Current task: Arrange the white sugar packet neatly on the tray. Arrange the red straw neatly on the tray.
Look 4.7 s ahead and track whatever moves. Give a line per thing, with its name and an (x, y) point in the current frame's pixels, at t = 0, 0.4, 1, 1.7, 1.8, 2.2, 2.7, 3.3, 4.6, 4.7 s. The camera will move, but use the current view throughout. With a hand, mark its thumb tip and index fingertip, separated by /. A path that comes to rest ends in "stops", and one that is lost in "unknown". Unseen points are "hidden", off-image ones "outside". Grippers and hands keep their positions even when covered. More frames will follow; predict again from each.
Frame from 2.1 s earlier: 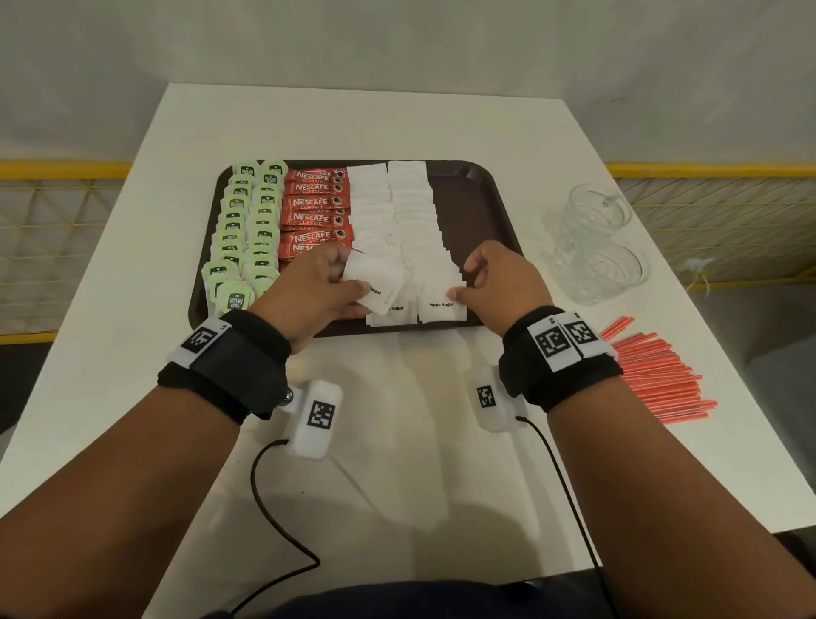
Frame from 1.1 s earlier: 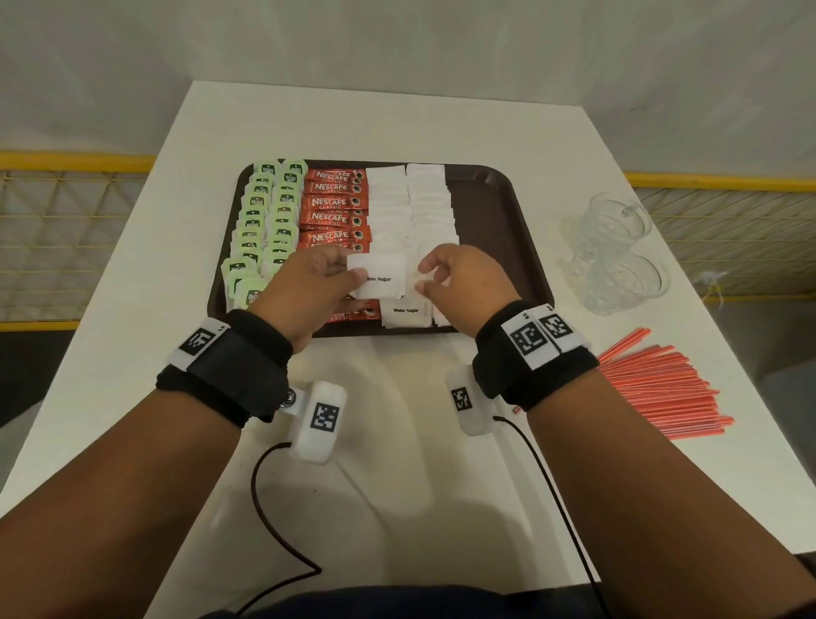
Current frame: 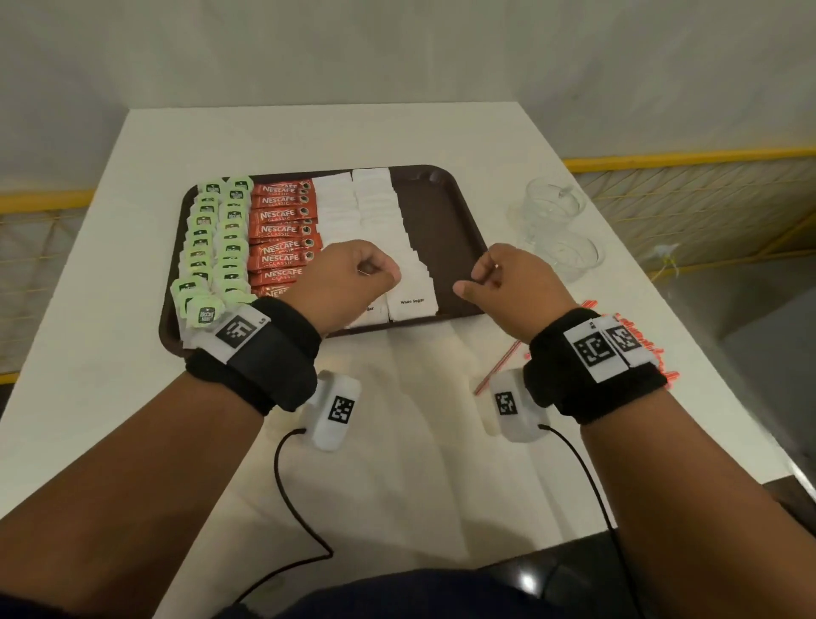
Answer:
bunch of red straws: (666, 374) (666, 374) (651, 385) (639, 379) (639, 379) (636, 391) (634, 397) (657, 361) (463, 238) (458, 249)
left hand: (397, 265)/(396, 271) (596, 334)/(585, 334) (625, 387)/(618, 365) (610, 381)/(605, 369) (612, 382)/(605, 370) (620, 404)/(603, 389) (625, 410)/(611, 397) (651, 384)/(639, 393) (443, 261)/(418, 246) (431, 266)/(411, 252)
right hand: (458, 282)/(479, 280) (639, 367)/(626, 344) (650, 392)/(635, 363) (641, 380)/(629, 365) (646, 382)/(631, 370) (633, 408)/(630, 391) (632, 408)/(625, 397) (657, 366)/(654, 349) (446, 205)/(467, 217) (434, 225)/(456, 229)

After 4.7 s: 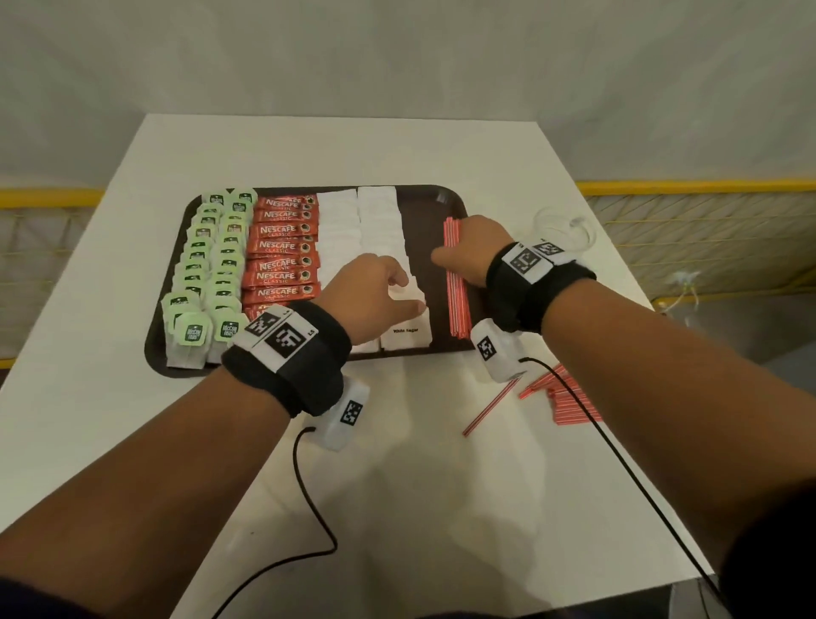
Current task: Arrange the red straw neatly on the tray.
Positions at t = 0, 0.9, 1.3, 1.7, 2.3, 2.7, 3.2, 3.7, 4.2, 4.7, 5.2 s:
bunch of red straws: (456, 278) (447, 304) (453, 300) stops
bunch of red straws: (570, 398) (570, 398) (570, 398) (587, 384) (588, 388) (580, 387) (585, 396) (583, 400) (607, 366) (524, 321) (476, 349)
left hand: (424, 297)/(406, 279) (424, 310)/(407, 296) (495, 374)/(477, 372) (500, 385)/(495, 386) (610, 421)/(575, 390) (583, 390)/(570, 379) (581, 395)/(576, 386) (586, 407)/(579, 391) (605, 391)/(582, 388) (541, 337)/(546, 354) (503, 367)/(508, 375)
right hand: (433, 252)/(455, 259) (428, 280)/(463, 280) (559, 303)/(577, 321) (634, 403)/(625, 361) (617, 408)/(618, 377) (606, 406)/(602, 382) (609, 411)/(609, 402) (604, 413)/(598, 400) (619, 397)/(628, 373) (537, 297)/(544, 280) (466, 348)/(467, 351)

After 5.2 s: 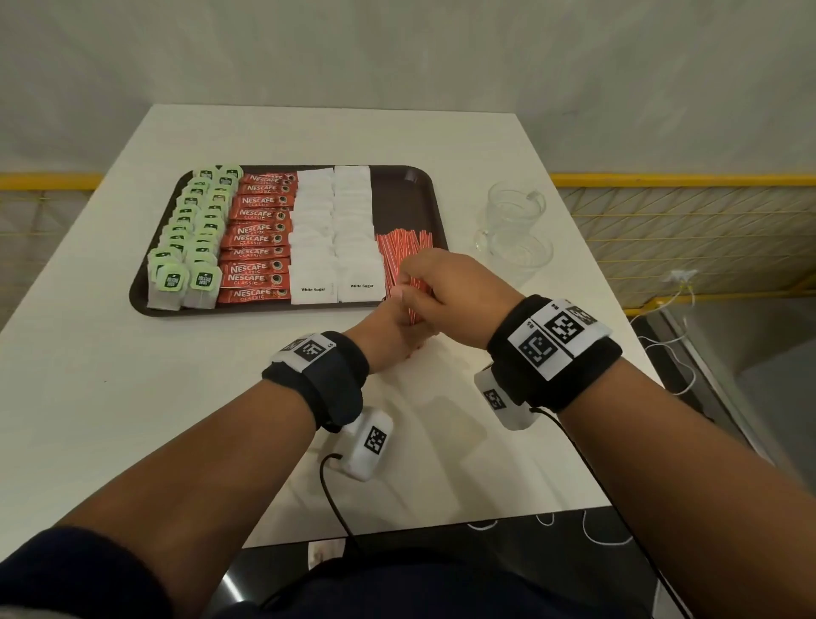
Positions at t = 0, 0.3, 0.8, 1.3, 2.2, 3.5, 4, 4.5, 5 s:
bunch of red straws: (416, 296) (409, 318) (428, 240) (411, 223) (406, 187) (384, 200) stops
brown tray with packets: (293, 236) (293, 236) (293, 236) (293, 236) (293, 236) (293, 236) (303, 238) (288, 234) (231, 216)
left hand: (441, 313)/(444, 319) (424, 320)/(420, 318) (436, 271)/(429, 301) (418, 229)/(402, 253) (345, 139)/(340, 170) (264, 202)/(256, 217) (215, 310)/(152, 296) (191, 301)/(153, 287) (128, 283)/(99, 271)
right hand: (396, 286)/(402, 292) (384, 283)/(377, 241) (396, 219)/(421, 234) (379, 163)/(402, 172) (381, 150)/(392, 156) (365, 215)/(396, 214) (370, 313)/(424, 253) (369, 308)/(413, 260) (300, 286)/(351, 251)

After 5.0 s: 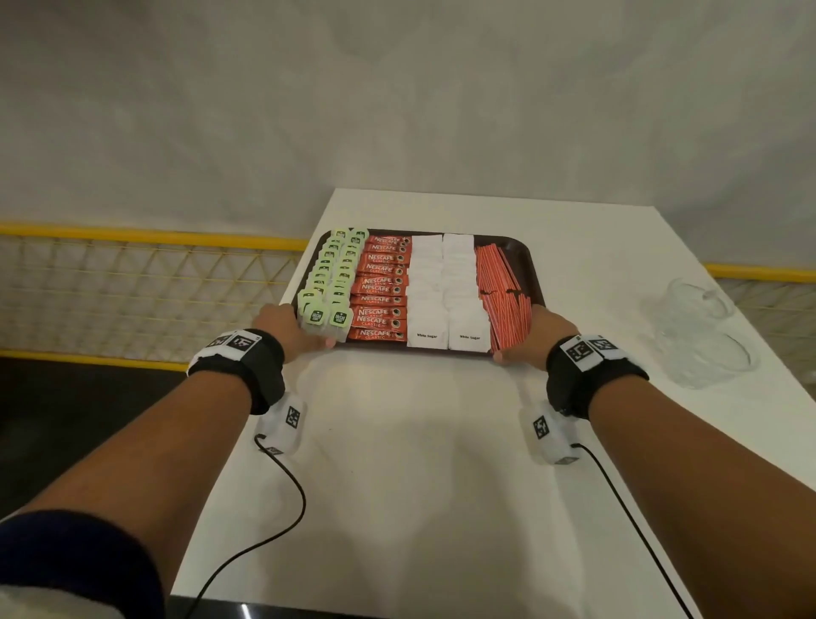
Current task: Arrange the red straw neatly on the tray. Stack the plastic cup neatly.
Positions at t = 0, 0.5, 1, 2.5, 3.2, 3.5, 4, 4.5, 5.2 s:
clear plastic cup: (691, 308) (691, 308) hidden (683, 301) (572, 257) (554, 250) (558, 249) (565, 251) (565, 251)
clear plastic cup: (705, 357) (705, 357) hidden (660, 336) (503, 267) (485, 270) (520, 272) (587, 294) (564, 305)
left hand: (342, 341)/(307, 326) (322, 332)/(296, 313) (495, 248)/(488, 214) (684, 367)/(645, 317) (523, 281)/(489, 248) (503, 283)/(471, 249) (541, 287)/(515, 252) (621, 302)/(572, 298) (540, 314)/(541, 314)
right hand: (481, 359)/(516, 328) (465, 348)/(497, 325) (585, 257)/(594, 243) (716, 315)/(727, 320) (579, 275)/(590, 286) (557, 273)/(576, 282) (581, 253)/(575, 265) (593, 318)/(602, 294) (588, 324)/(579, 292)

